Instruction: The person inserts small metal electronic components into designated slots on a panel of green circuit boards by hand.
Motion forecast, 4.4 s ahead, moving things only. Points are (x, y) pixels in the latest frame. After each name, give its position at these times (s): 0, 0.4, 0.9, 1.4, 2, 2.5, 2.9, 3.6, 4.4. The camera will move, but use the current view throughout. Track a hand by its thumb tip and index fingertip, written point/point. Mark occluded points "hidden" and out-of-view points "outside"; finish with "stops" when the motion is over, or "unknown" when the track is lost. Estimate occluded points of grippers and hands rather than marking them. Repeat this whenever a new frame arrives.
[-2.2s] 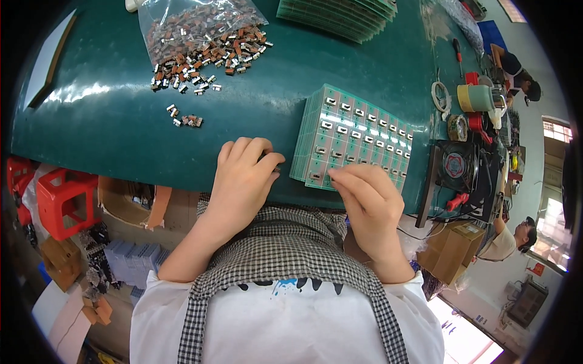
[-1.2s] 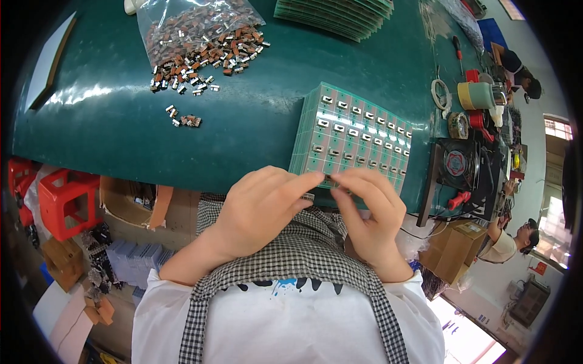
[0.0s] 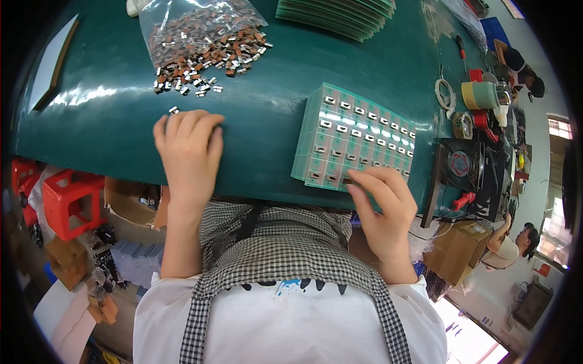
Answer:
small metal slide switch: hidden hidden (374, 189) (358, 185) stops
small metal slide switch: hidden hidden hidden hidden (251, 136) (300, 184) (330, 184) (371, 184) (370, 185)
left hand: (212, 130)/(214, 116) (310, 204)/(331, 184) (200, 135)/(191, 113) (231, 129)/(232, 119) (247, 140)/(248, 129) (296, 192)/(307, 165) (323, 224)/(345, 198) (220, 126)/(213, 110) (322, 224)/(340, 208)
right hand: (352, 188)/(353, 176) (327, 209)/(326, 183) (376, 190)/(378, 177) (358, 189)/(363, 178) (362, 190)/(362, 178) (361, 197)/(363, 178) (334, 216)/(335, 199) (375, 190)/(380, 181) (341, 216)/(340, 200)

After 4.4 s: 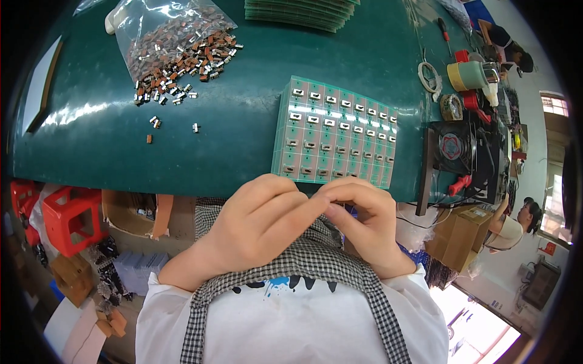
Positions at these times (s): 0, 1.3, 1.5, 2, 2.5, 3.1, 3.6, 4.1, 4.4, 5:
small metal slide switch: (196, 128) (209, 133) (216, 134) (281, 179) (286, 180) (291, 183) (310, 205) (372, 183) (380, 178) (375, 179)
left hand: (304, 219)/(317, 200) (208, 139)/(204, 129) (214, 142)/(211, 130) (276, 187)/(280, 169) (283, 189)/(288, 171) (287, 191)/(291, 175) (305, 212)/(308, 197) (243, 166)/(231, 140) (165, 128)/(160, 117) (191, 124)/(189, 117)
right hand: (324, 209)/(320, 193) (368, 182)/(373, 175) (368, 182)/(372, 175) (370, 183)/(372, 174) (372, 191)/(368, 173) (359, 182)/(363, 173) (342, 204)/(345, 188) (371, 189)/(372, 180) (383, 185)/(384, 174) (379, 183)/(382, 175)

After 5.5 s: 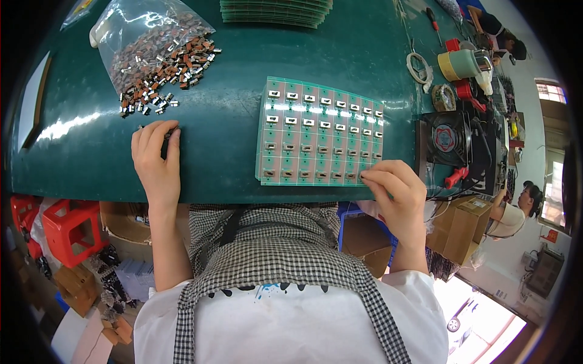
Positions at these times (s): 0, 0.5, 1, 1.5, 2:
small metal slide switch: (176, 128) (277, 146) (379, 173) (374, 177) (373, 175)
left hand: (177, 134)/(174, 125) (307, 226)/(313, 210) (284, 190)/(286, 149) (275, 189)/(273, 137) (273, 187)/(260, 120)
right hand: (368, 181)/(369, 172) (322, 210)/(322, 196) (379, 179)/(385, 170) (376, 181)/(380, 170) (373, 184)/(382, 163)

